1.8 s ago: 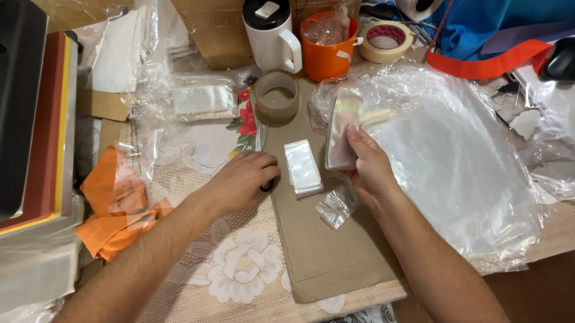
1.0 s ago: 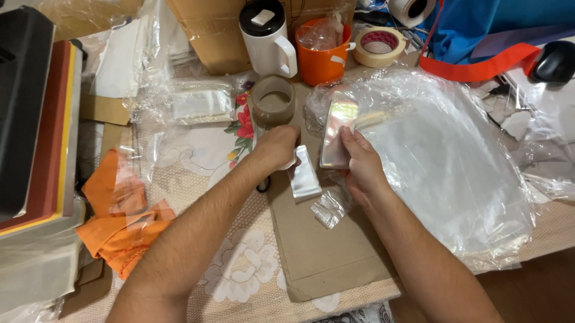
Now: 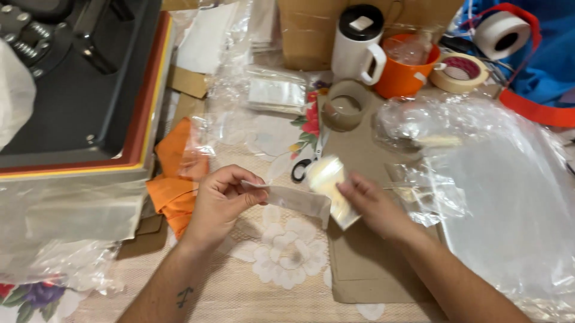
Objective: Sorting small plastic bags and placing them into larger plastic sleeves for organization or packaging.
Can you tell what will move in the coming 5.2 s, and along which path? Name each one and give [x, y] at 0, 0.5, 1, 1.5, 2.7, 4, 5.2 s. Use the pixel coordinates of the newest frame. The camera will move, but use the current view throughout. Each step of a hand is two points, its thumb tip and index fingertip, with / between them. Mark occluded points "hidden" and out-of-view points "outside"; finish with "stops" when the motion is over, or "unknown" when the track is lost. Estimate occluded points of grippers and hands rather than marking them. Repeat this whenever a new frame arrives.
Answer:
thick stack of small clear bags: [333, 190] [274, 226] [249, 196] stops
thin stack of small clear bags: [292, 200] [263, 199] [275, 194] [268, 189] [302, 197] [328, 233] [328, 227]
left hand: [270, 195]/[259, 184] [248, 197]/[239, 190] [265, 200]/[267, 179] [269, 201]/[294, 195] [261, 233]/[254, 231] [271, 214]/[269, 230] [267, 218]/[267, 230]
right hand: [342, 187]/[333, 190] [278, 204]/[291, 195] [269, 213]/[269, 171] [266, 186]/[265, 186] [309, 204]/[298, 182] [339, 249]/[317, 227] [322, 247]/[317, 228]

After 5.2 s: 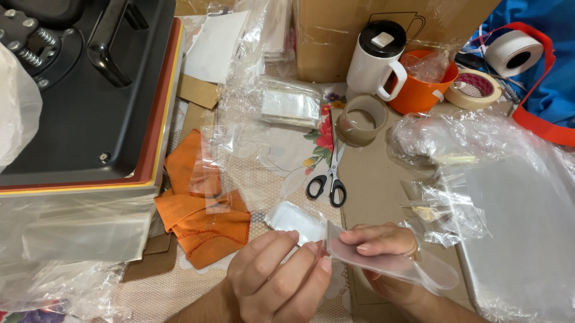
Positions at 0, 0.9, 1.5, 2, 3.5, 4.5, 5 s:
thick stack of small clear bags: [296, 223] [296, 223] [296, 223] [296, 223] [296, 223] [296, 223] [279, 220]
thin stack of small clear bags: [388, 257] [387, 255] [386, 254] [380, 257] [295, 218] [234, 193] [214, 205]
left hand: [322, 247]/[326, 262] [320, 252]/[325, 256] [318, 256]/[323, 258] [334, 253]/[327, 246] [296, 209]/[289, 173] [244, 185]/[262, 180] [224, 193]/[242, 188]
right hand: [369, 273]/[361, 252] [370, 273]/[358, 252] [377, 267]/[356, 254] [370, 262]/[349, 250] [307, 227]/[301, 224] [316, 214]/[314, 195] [296, 241]/[308, 207]

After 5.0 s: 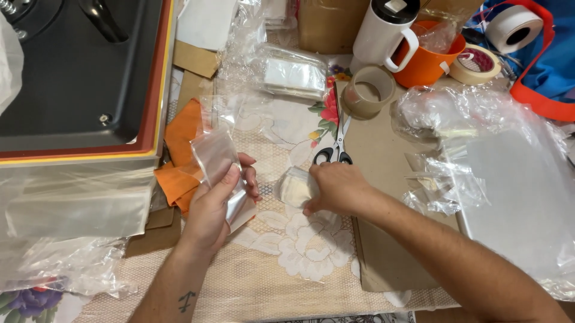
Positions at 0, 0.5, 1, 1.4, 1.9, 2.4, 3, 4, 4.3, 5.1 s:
thick stack of small clear bags: [299, 189] [283, 193] [311, 147] [327, 151] [361, 166] [348, 145] [383, 169] [426, 183] [445, 184] [418, 150]
thin stack of small clear bags: [223, 178] [225, 179] [296, 204] [298, 206] [303, 216] [311, 213] hidden hidden hidden hidden
crumpled clear plastic scraps: [445, 184] [445, 184] [445, 184] [445, 184] [445, 184] [445, 184] [445, 184] [445, 184] [445, 184] [474, 172]
left hand: [235, 165]/[252, 160] [221, 159]/[247, 154] [267, 142]/[298, 145] [294, 135]/[299, 140] [304, 144]/[334, 178] [288, 129]/[328, 141] [327, 192]/[336, 182] [328, 224]/[332, 220] [332, 219]/[345, 201] [322, 182]/[330, 165]
right hand: [304, 215]/[314, 182] [300, 191]/[303, 179] [299, 139]/[296, 135] [302, 146]/[306, 151] [307, 139]/[321, 119] [311, 191]/[313, 195] [319, 178]/[324, 170] [329, 201]/[318, 187] [332, 193]/[325, 176] [476, 159]/[467, 153]

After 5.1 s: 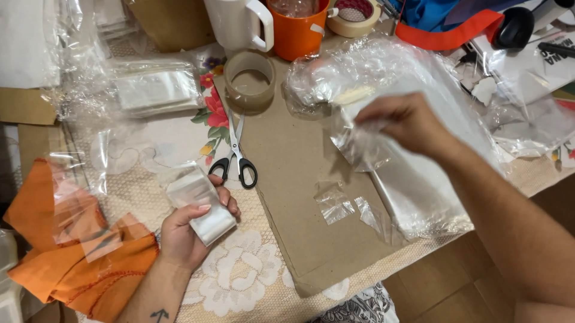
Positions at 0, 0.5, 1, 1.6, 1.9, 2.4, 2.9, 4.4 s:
thick stack of small clear bags: [199, 203] [199, 203] [200, 203] [200, 204] [199, 205] [198, 201] [197, 203] [194, 193]
crumpled clear plastic scraps: [361, 144] [351, 142] [351, 142] [351, 142] [340, 151] [303, 164] [264, 151] outside
small clear plastic scrap: [334, 204] [334, 204] [334, 204] [323, 202] [335, 211] [317, 209] hidden hidden
left hand: [209, 210]/[218, 183] [207, 208]/[216, 181] [206, 207]/[214, 181] [205, 206]/[214, 181] [206, 207]/[215, 183] [206, 205]/[214, 181] [205, 204]/[212, 180] [198, 195]/[207, 174]
right hand: [368, 123]/[355, 121] [375, 145]/[362, 98] [379, 218]/[377, 213] [311, 226]/[315, 178] [345, 192]/[367, 117] [333, 215]/[332, 126] [278, 197]/[259, 137] outside

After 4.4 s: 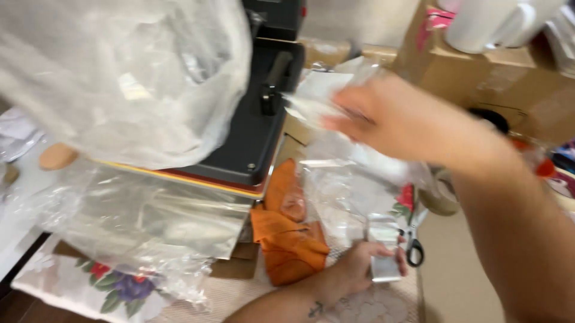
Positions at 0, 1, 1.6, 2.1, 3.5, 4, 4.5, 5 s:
thick stack of small clear bags: [385, 249] [403, 268] [421, 285] [427, 295] [425, 256] [418, 247] [441, 263] [437, 265]
left hand: [390, 253]/[402, 242] [409, 265]/[422, 257] [430, 280]/[425, 263] [440, 281]/[421, 250] [448, 270]/[446, 261] [435, 244]/[434, 245] [457, 269]/[461, 265] [451, 278]/[457, 267]
right hand: [324, 122]/[354, 126] [233, 134]/[230, 148] [429, 289]/[429, 256] [428, 290]/[427, 272] [433, 284]/[449, 280] [446, 277]/[452, 273] [449, 277]/[460, 273] [460, 272]/[478, 264]

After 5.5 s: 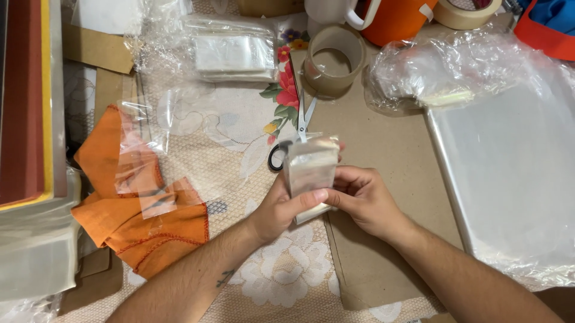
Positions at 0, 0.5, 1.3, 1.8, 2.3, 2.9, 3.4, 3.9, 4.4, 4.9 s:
thick stack of small clear bags: [312, 178] [319, 171] [319, 174] [290, 159] [298, 160] [276, 152] [285, 156] [284, 157] [252, 133] [254, 131]
single small clear bag: hidden hidden hidden hidden hidden [315, 191] [309, 159] [333, 176] [294, 209] [293, 206]
left hand: [326, 191]/[333, 145] [329, 189]/[333, 152] [328, 197]/[338, 170] [319, 176]/[321, 162] [332, 186]/[318, 153] [290, 149]/[303, 137] [310, 169]/[313, 151] [294, 151]/[311, 143] [262, 126]/[280, 117] [260, 123]/[286, 110]
right hand: [312, 193]/[309, 177] [320, 183]/[319, 172] [317, 184]/[331, 176] [333, 182]/[347, 159] [319, 178]/[327, 173] [322, 194]/[331, 183] [336, 171]/[337, 166] [328, 175]/[320, 175] [323, 244]/[307, 250] [296, 218]/[289, 205]

